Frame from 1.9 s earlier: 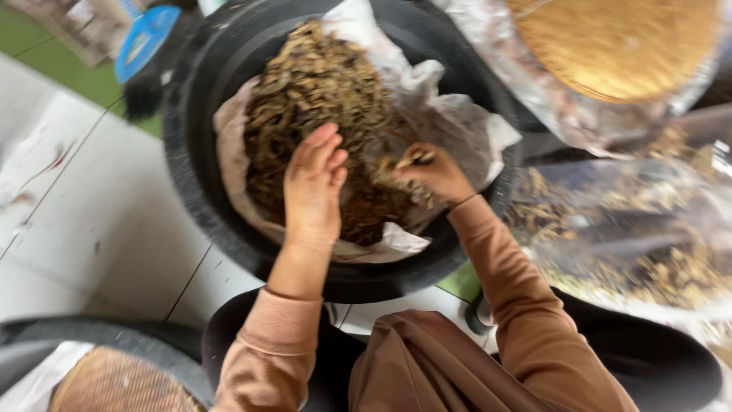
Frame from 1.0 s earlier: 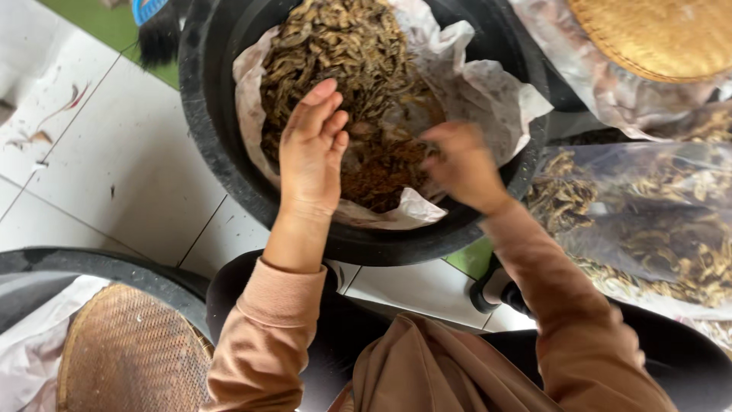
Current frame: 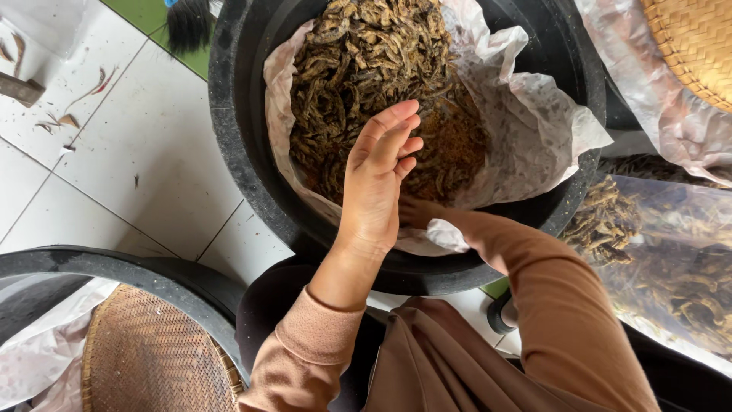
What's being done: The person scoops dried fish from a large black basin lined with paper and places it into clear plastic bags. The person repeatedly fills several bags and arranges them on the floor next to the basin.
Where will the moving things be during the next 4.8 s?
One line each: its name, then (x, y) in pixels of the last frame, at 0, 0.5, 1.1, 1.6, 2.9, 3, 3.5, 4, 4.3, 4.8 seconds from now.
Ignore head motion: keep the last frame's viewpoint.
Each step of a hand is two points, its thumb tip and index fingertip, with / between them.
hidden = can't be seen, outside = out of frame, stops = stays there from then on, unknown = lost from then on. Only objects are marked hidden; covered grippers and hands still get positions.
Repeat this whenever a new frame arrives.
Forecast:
left hand: (402, 127)/(411, 107) (404, 122)/(412, 103) (415, 124)/(424, 106) (415, 129)/(423, 110) (426, 131)/(433, 114) (422, 131)/(432, 113) (407, 125)/(417, 105) (383, 128)/(392, 108) (374, 126)/(384, 104) (349, 124)/(360, 103)
right hand: (404, 226)/(390, 223) (418, 161)/(418, 146) (424, 171)/(432, 150) (432, 192)/(426, 185) (423, 185)/(429, 172) (428, 172)/(436, 159) (417, 158)/(428, 146) (402, 196)/(405, 190) (404, 151)/(406, 145) (388, 154)/(394, 148)

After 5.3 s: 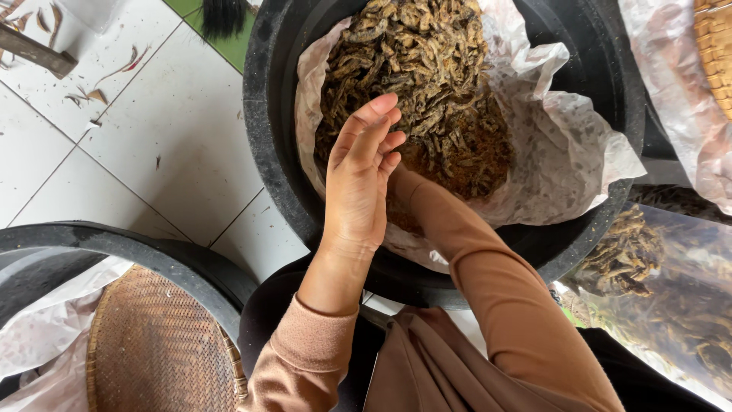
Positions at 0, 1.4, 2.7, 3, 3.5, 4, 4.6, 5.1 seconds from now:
left hand: (383, 121)/(392, 101) (399, 119)/(410, 97) (398, 120)/(408, 99) (396, 122)/(404, 109) (422, 123)/(429, 115) (426, 124)/(431, 117) (428, 127)/(434, 117) (432, 116)/(437, 106)
right hand: (359, 163)/(355, 143) (355, 177)/(358, 169) (431, 141)/(434, 110) (404, 154)/(405, 128) (414, 134)/(425, 100) (414, 150)/(427, 116) (418, 150)/(430, 119) (431, 153)/(443, 121)

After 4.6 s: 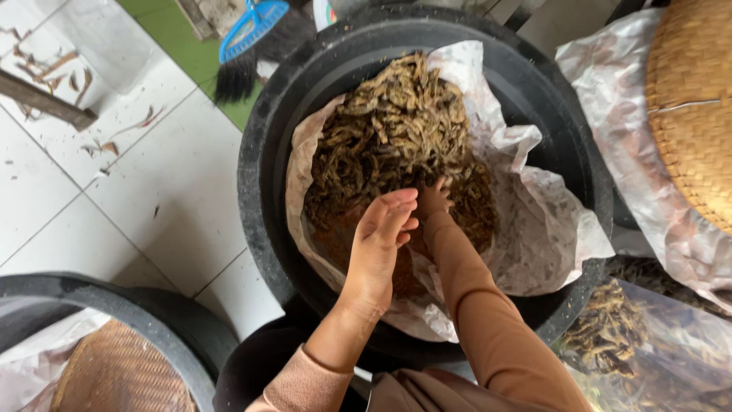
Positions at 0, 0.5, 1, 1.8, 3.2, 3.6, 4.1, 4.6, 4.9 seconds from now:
handful of dried fish: hidden (444, 183) (627, 228) outside hidden hidden hidden hidden hidden
clear plastic bag of dried fish: (627, 330) (627, 330) (627, 330) (603, 308) (619, 334) stops
left hand: (406, 209)/(415, 197) (410, 199)/(418, 189) (424, 196)/(429, 181) (630, 298)/(644, 280) (336, 218)/(352, 194) (296, 225)/(307, 204) (339, 235)/(348, 213) (341, 237)/(356, 219) (350, 241)/(365, 221)
right hand: (413, 210)/(426, 181) (425, 214)/(438, 184) (591, 225)/(644, 202) (684, 383)/outside (470, 178)/(492, 172) (442, 155)/(472, 143) (389, 207)/(423, 169) (387, 227)/(415, 187) (417, 224)/(425, 189)

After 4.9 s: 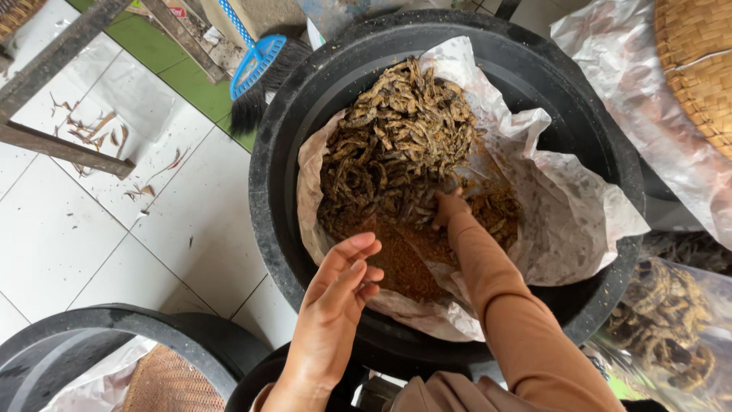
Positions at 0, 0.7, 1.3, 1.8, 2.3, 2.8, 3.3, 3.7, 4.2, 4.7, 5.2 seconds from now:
handful of dried fish: (444, 190) outside outside hidden hidden hidden hidden hidden hidden hidden hidden
handful of dried fish: hidden hidden hidden hidden hidden hidden (428, 193) (446, 203) outside hidden hidden
clear plastic bag of dried fish: (669, 320) (669, 320) (687, 335) (682, 323) stops
left hand: (358, 262)/(373, 239) (509, 307)/(520, 283) outside (490, 263)/(492, 233) (391, 233)/(400, 216) (386, 229)/(400, 216) (382, 235)/(393, 221) (392, 228)/(400, 209) (422, 214)/(428, 196) (409, 227)/(414, 207) (388, 234)/(396, 216)
right hand: (435, 228)/(438, 191) outside outside (521, 264)/(534, 236) (477, 214)/(494, 214) (418, 223)/(445, 187) (426, 228)/(426, 192) (452, 217)/(461, 189) outside outside (431, 243)/(421, 212)

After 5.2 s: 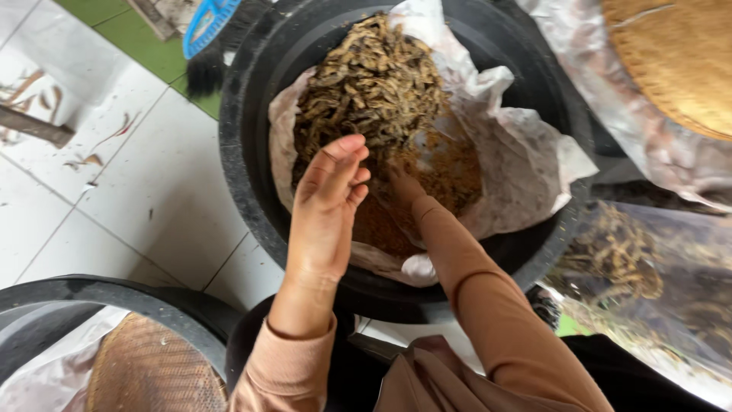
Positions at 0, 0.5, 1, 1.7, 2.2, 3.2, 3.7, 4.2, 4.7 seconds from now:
handful of dried fish: hidden hidden (465, 178) (543, 171) hidden hidden hidden hidden hidden
handful of dried fish: hidden hidden hidden hidden hidden hidden hidden (422, 202) (472, 184)
left hand: (352, 158)/(359, 144) (350, 145)/(359, 135) (356, 146)/(365, 136) (372, 156)/(374, 139) (380, 167)/(385, 149) (384, 150)/(391, 141) (388, 153)/(400, 142) (389, 158)/(401, 146) (391, 158)/(399, 140)
right hand: (399, 197)/(387, 168) (434, 167)/(426, 155) (459, 181)/(463, 172) (533, 194)/(544, 174) (683, 250)/outside (466, 202)/(447, 180) (418, 203)/(414, 185) (428, 218)/(415, 201) (462, 197)/(464, 176)

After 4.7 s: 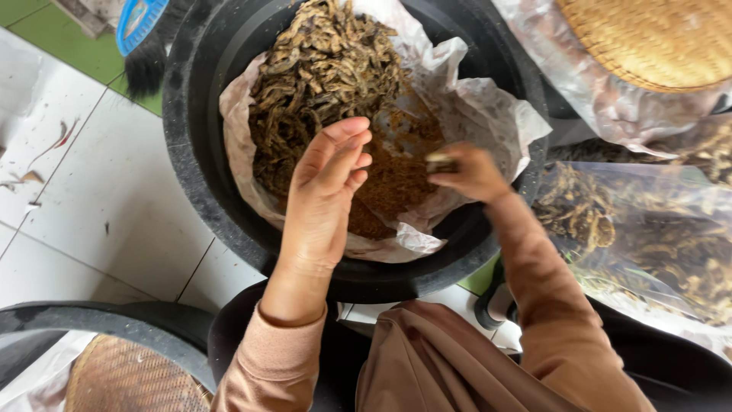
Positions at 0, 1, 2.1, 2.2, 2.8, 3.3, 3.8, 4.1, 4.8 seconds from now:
handful of dried fish: hidden hidden hidden hidden hidden hidden (367, 71) (373, 84) outside
left hand: (353, 144)/(359, 125) (341, 179)/(342, 156) (313, 161)/(323, 148) (310, 159)/(320, 150) (307, 172)/(313, 165) (318, 176)/(323, 168) (330, 171)/(334, 163) (336, 153)/(342, 144) (320, 129)/(321, 113)
right hand: (431, 179)/(432, 158) (601, 273)/(619, 266) (418, 129)/(427, 108) (404, 140)/(410, 121) (373, 97)/(387, 46) (354, 103)/(383, 64) (354, 104)/(360, 61) (364, 105)/(379, 76) outside

